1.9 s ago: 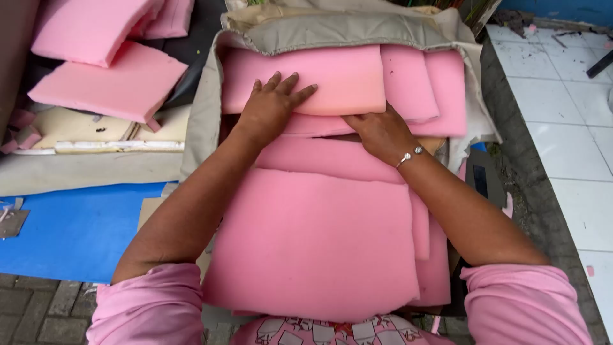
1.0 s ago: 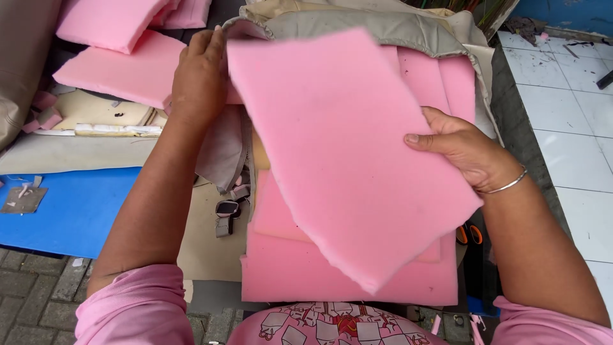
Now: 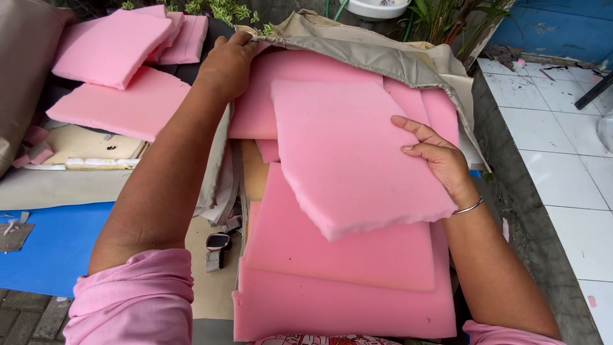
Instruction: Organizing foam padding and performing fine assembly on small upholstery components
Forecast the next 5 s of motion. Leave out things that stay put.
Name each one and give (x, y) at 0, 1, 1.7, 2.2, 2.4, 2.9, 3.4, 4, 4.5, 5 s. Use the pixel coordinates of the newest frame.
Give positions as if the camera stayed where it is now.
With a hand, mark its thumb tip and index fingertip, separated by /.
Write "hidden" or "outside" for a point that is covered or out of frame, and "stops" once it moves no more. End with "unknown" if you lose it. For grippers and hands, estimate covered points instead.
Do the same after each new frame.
irregular pink foam sheet: (356, 155) (310, 103) (299, 98) (312, 88) (306, 93) (316, 93) (294, 73) (307, 95) stops
thin pink foam sheet: (345, 251) (345, 251) (345, 251) (345, 251) (345, 251) (336, 208) (353, 240) (381, 166) (367, 177) (367, 177)
large rectangular pink foam sheet: (345, 307) (345, 307) (345, 307) (345, 307) (345, 307) (345, 307) (345, 307) (345, 307) (347, 257) (356, 195)
pink foam sheet with peach edge: (263, 96) (263, 96) (263, 96) (263, 96) (263, 96) (263, 96) (355, 87) (348, 137) stops
pink foam sheet with pen line: (407, 101) (407, 101) (407, 101) (407, 101) (407, 101) (407, 101) (399, 94) (405, 117) stops
grey seat cover with yellow lining: (359, 53) (348, 38) (345, 38) (346, 38) (352, 34) (382, 167) (382, 167) (382, 167) (382, 167) (327, 226)
left hand: (237, 64)/(268, 40) (230, 67)/(252, 49) (230, 68)/(248, 53) (260, 73)/(268, 55) (238, 85)/(258, 66) (313, 162)/(336, 115) (298, 97)/(317, 62) (307, 154)/(330, 124) (313, 155)/(326, 120) (236, 82)/(254, 72)
right hand: (407, 152)/(396, 119) (348, 119)/(331, 99) (272, 129)/(263, 130) (264, 96)/(260, 94) (269, 127)/(257, 110) (336, 300)/(319, 243) (369, 254)/(340, 233) (366, 208)/(358, 173) (367, 307)/(336, 278) unknown

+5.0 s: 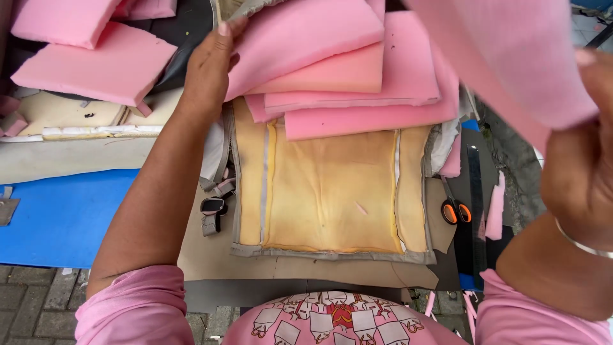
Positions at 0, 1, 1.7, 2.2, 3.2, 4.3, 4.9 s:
irregular pink foam sheet: (306, 40) (306, 40) (306, 40) hidden hidden (299, 29) (330, 73)
large rectangular pink foam sheet: (357, 160) (368, 70) (358, 25) (358, 25) (331, 50) (213, 27) (270, 35)
pink foam sheet with peach edge: (335, 75) hidden hidden hidden hidden (305, 56) (341, 107)
pink foam sheet with pen line: (402, 67) (402, 67) (402, 67) (402, 67) (402, 67) (433, 47) (443, 76)
grey seat cover with yellow lining: (330, 182) (341, 184) (325, 95) (338, 109) (329, 223) stops
left hand: (221, 27)/(240, 18) (351, 91)/(356, 65) outside (292, 65)/(261, 19) (225, 50)/(199, 17) (172, 20)/(175, 13) (219, 41)/(205, 31)

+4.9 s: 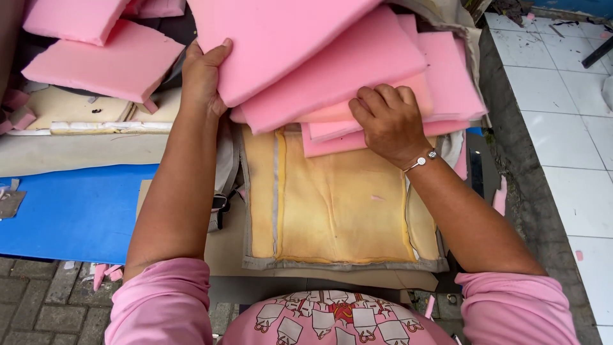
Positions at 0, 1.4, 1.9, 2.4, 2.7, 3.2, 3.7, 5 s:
irregular pink foam sheet: (335, 77) (341, 97) (357, 90) (399, 72) (323, 87) (322, 90) (333, 94) (388, 72)
large rectangular pink foam sheet: (278, 38) (328, 47) (294, 48) (298, 107) (247, 155) (247, 157) hidden (266, 84)
pink foam sheet with peach edge: (345, 110) (462, 86) (386, 71) (277, 48) (411, 133) (394, 146) (399, 163) (389, 137)
pink foam sheet with pen line: (445, 81) (491, 97) (479, 107) (459, 123) (455, 112) (367, 179) stops
left hand: (228, 43)/(214, 33) (240, 71)/(228, 54) (241, 86)/(221, 79) (266, 90)/(248, 65) (235, 100)/(244, 80) (229, 96)/(252, 87) (229, 95)/(228, 73) (305, 107)/(278, 92)
right hand: (371, 102)/(358, 98) (393, 113)/(355, 86) unknown

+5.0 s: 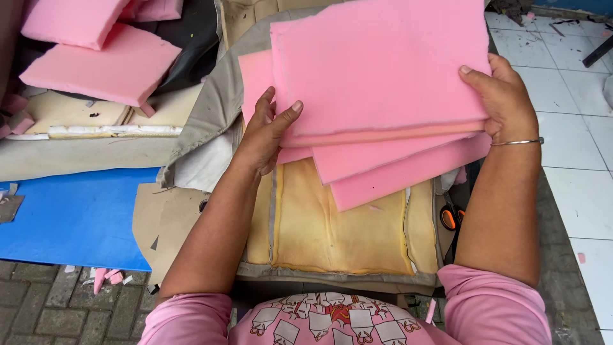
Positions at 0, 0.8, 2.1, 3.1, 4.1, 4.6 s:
irregular pink foam sheet: (378, 67) (337, 62) (332, 25) (306, 57) (241, 18) (252, 26)
thin pink foam sheet: (407, 172) (407, 172) (395, 102) (406, 104) (307, 71) (294, 75)
large rectangular pink foam sheet: (259, 81) (257, 146) (260, 136) (251, 143) (223, 109) (230, 113)
pink foam sheet with peach edge: (383, 133) (343, 123) (369, 61) (321, 102) (247, 63) (259, 67)
pink foam sheet with pen line: (374, 156) (348, 140) (378, 85) (331, 123) (286, 67) (283, 75)
thick pink foam pad: (358, 63) (358, 63) (358, 63) (403, 9) (359, 81) (372, 59)
rectangular pink foam pad: hidden hidden hidden hidden (406, 88) (421, 85)
left hand: (297, 103)/(271, 89) (260, 100)/(256, 83) (243, 74)/(253, 63) (246, 93)/(250, 90) (213, 67)/(229, 71) (214, 65)/(234, 71)
right hand: (463, 67)/(469, 55) (411, 68)/(439, 54) (503, 62)/(495, 68) (492, 7)/outside (325, 105)/(313, 87) (461, 28)/(461, 53)

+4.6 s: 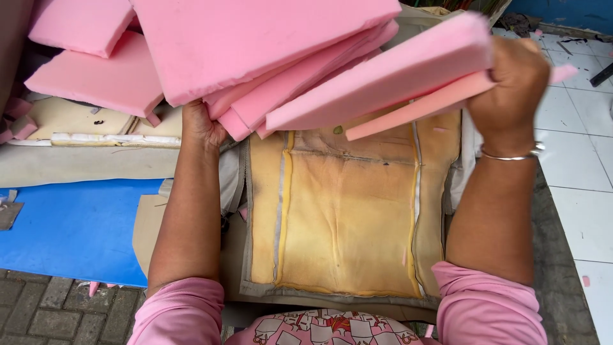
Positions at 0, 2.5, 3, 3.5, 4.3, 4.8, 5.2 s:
thin pink foam sheet: (306, 96) hidden hidden hidden (334, 152) stops
large rectangular pink foam sheet: (237, 125) hidden hidden hidden (243, 136) stops
pink foam sheet with peach edge: (268, 80) hidden hidden hidden hidden (315, 107) (315, 107)
pink foam sheet with pen line: (292, 88) hidden hidden hidden (325, 125) stops
thick pink foam pad: (383, 77) (431, 71) (466, 75) (395, 68) (312, 61) (235, 69) (238, 74)
rectangular pink foam pad: (431, 103) (477, 118) (507, 121) (478, 105) (434, 80) (448, 40) (395, 72)
grey seat cover with yellow lining: (345, 192) (335, 179) (333, 156) (347, 67) (345, 170) stops
left hand: (223, 77)/(243, 82) (273, 284)/(302, 266) (281, 199)/(299, 191) (243, 20)/outside (238, 35)/(222, 29) (178, 77)/(158, 77) (173, 100)/(135, 106)
right hand: (477, 53)/(477, 77) (395, 29)/(436, 27) (377, 67)/(397, 55) (358, 64)/(358, 48) (343, 149)/(364, 77) (465, 88)/(475, 45) (363, 97)/(399, 60)

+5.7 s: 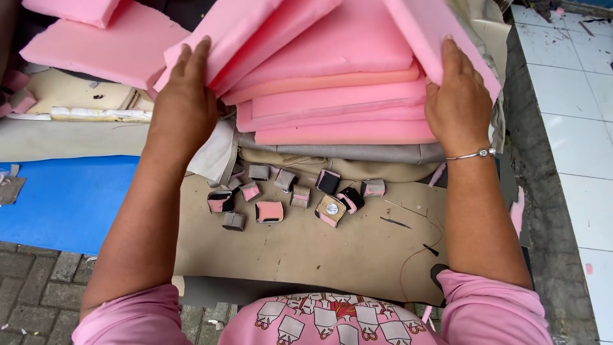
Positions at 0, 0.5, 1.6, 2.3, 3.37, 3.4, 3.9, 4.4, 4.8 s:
thick pink foam pad: (225, 34) (219, 53) (202, 100) stops
rectangular pink foam pad: (441, 43) (431, 57) (446, 108) stops
black and pink upholstery loop: (351, 199) (351, 199) (351, 199) (327, 202) (320, 204) stops
grey and pink upholstery loop: (374, 188) (374, 188) (374, 188) (335, 183) hidden hidden (322, 181) stops
grey upholstery loop with pink stripe: (301, 196) (301, 196) (301, 196) hidden (294, 214) (294, 214) hidden hidden hidden
grey upholstery loop: (284, 180) (284, 180) (284, 180) (275, 173) (269, 166) (269, 166) hidden hidden hidden
pink-faced upholstery loop: (269, 212) (269, 212) (269, 212) hidden (253, 191) (252, 190) hidden hidden hidden
needle with brown thread: (406, 208) (406, 208) (406, 208) hidden (404, 207) (401, 203) (392, 187) (370, 164) hidden
left hand: (201, 96)/(205, 39) (262, 114)/(224, 65) (291, 157)/(312, 115) (320, 211)/(335, 194) (334, 185)/(336, 174) (333, 184)/(336, 173) (322, 157)/(327, 147) (314, 141)/(321, 135) (315, 163)/(320, 156)
right hand: (436, 86)/(450, 37) (386, 59)/(420, 48) (360, 172)/(360, 128) (373, 173)/(371, 157) (407, 195)/(405, 193) (404, 202)/(405, 199) (391, 191)/(398, 187) (371, 160)/(378, 152) (374, 172)/(379, 160)

